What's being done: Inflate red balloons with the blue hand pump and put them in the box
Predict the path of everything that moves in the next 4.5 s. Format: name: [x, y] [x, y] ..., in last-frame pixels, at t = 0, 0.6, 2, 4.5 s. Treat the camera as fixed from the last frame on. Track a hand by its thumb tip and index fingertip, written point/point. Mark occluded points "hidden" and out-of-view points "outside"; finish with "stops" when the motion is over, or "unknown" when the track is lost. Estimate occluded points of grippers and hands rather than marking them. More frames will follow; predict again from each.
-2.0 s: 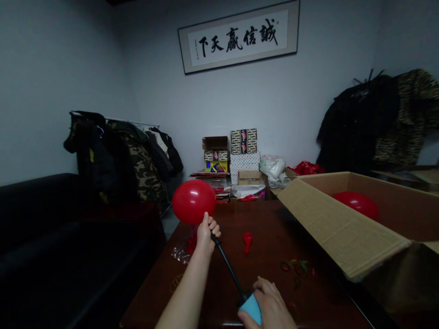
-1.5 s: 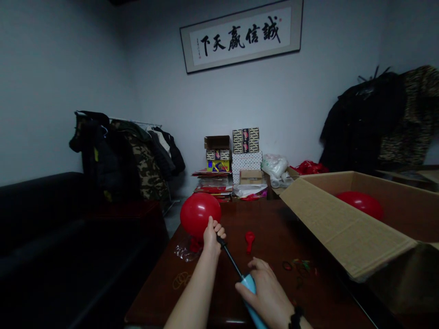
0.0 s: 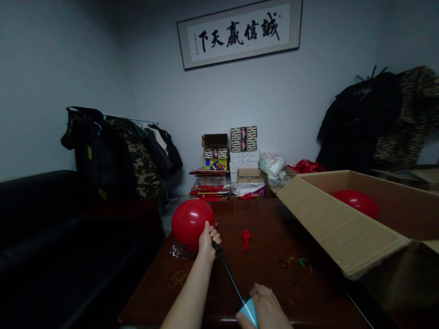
inflated red balloon: [192, 221] [203, 215] [183, 210] [195, 212]
left hand: [208, 219]/[210, 232] [217, 226]/[220, 240] [201, 216]/[203, 229] [204, 218]/[206, 231]
right hand: [242, 317]/[249, 293] [237, 307]/[243, 292] [238, 317]/[246, 296] [232, 316]/[240, 305]

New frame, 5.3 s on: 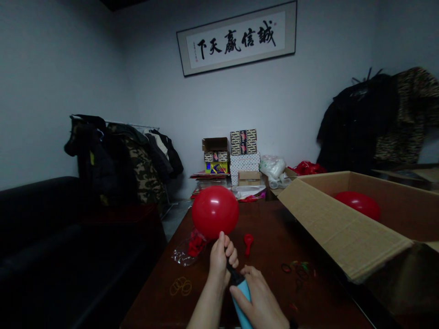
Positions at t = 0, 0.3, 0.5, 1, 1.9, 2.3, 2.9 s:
inflated red balloon: [215, 212] [200, 219] [192, 219] [186, 218] [205, 226] [194, 216] [183, 221]
blue hand pump: [241, 296] [244, 300] [247, 313] [253, 318] [241, 292] [243, 303] [250, 317]
left hand: [222, 231]/[227, 245] [217, 230]/[221, 244] [207, 225]/[210, 238] [202, 222]/[204, 235] [217, 230]/[222, 245] [209, 227]/[213, 241] [197, 222]/[199, 235]
right hand: [234, 287]/[237, 275] [236, 301]/[241, 282] [239, 318]/[245, 293] [242, 325]/[244, 303] [232, 287]/[240, 271] [236, 307]/[242, 284] [240, 321]/[247, 300]

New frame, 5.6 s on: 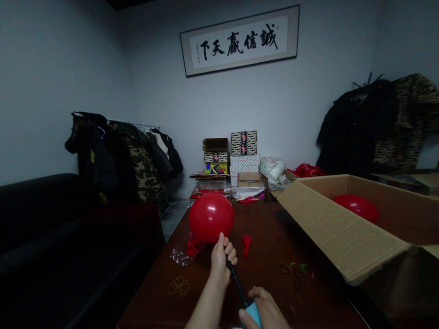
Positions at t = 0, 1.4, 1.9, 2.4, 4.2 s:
inflated red balloon: [211, 217] [203, 208] [210, 215] [218, 214] [211, 210]
blue hand pump: [252, 313] [254, 321] [254, 323] [246, 298] [253, 317]
left hand: [222, 231]/[226, 245] [217, 215]/[220, 228] [220, 220]/[223, 234] [228, 231]/[232, 246] [220, 223]/[223, 238]

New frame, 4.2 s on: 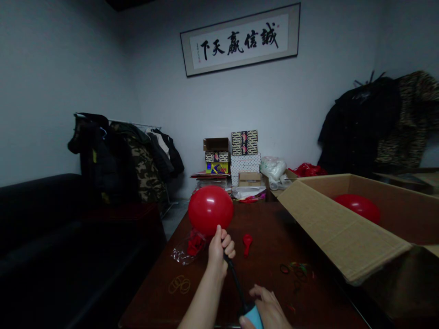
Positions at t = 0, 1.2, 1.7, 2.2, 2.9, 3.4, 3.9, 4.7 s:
inflated red balloon: [211, 209] [212, 215] [180, 219] [204, 219] [211, 226] [191, 210] [198, 222] [225, 223]
blue hand pump: [252, 316] [243, 306] [245, 321] [249, 315] [242, 298] [247, 315] [250, 320] [246, 303]
left hand: [220, 223]/[223, 238] [215, 225]/[219, 239] [202, 219]/[204, 232] [216, 228]/[219, 242] [221, 233]/[226, 249] [205, 218]/[206, 231] [206, 222]/[209, 235] [228, 237]/[232, 252]
right hand: [241, 315]/[247, 305] [237, 308]/[243, 287] unknown

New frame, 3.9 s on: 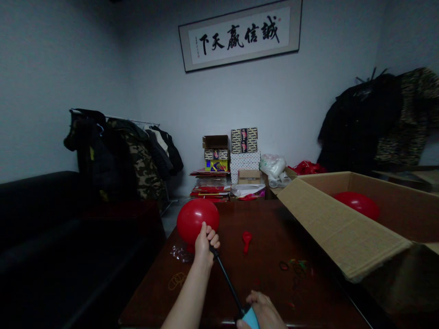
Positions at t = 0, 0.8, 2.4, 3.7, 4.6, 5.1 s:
inflated red balloon: [198, 220] [225, 221] [209, 221] [191, 216] [214, 228] [213, 228]
blue hand pump: [250, 317] [246, 300] [253, 311] [248, 318] [249, 311] [245, 311]
left hand: [206, 220]/[208, 233] [228, 235]/[232, 250] [221, 233]/[226, 248] [209, 217]/[210, 229] [227, 236]/[231, 252] [222, 237]/[226, 252]
right hand: [240, 322]/[244, 307] [239, 293]/[242, 282] [243, 307]/[247, 296] [242, 323]/[248, 299] [240, 302]/[245, 288] [237, 311]/[245, 292]

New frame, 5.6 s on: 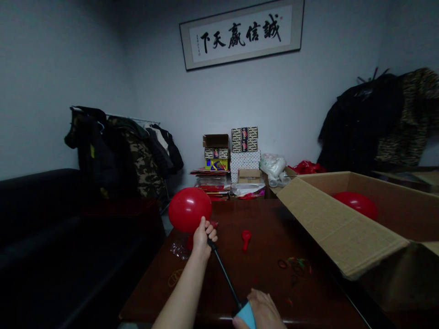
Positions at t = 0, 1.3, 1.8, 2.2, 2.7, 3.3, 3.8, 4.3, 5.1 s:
inflated red balloon: [190, 210] [227, 218] [203, 212] [187, 211] [201, 209] [221, 218] [201, 206] [180, 218] [217, 212]
blue hand pump: [245, 314] [242, 301] [244, 309] [246, 312] [243, 306] [239, 291] [238, 302] [242, 313] [237, 293]
left hand: [205, 214]/[206, 227] [227, 233]/[232, 249] [213, 217]/[215, 231] [204, 213]/[205, 226] [211, 218]/[213, 232] [223, 226]/[227, 241] [210, 219]/[213, 232] [198, 215]/[200, 228] [222, 227]/[227, 242]
right hand: [237, 317]/[246, 294] [236, 292]/[239, 280] [236, 312]/[244, 290] [236, 315]/[242, 294] [232, 304]/[239, 288] [231, 279]/[237, 269] [232, 304]/[238, 284] [230, 314]/[238, 302] [230, 282]/[234, 270]

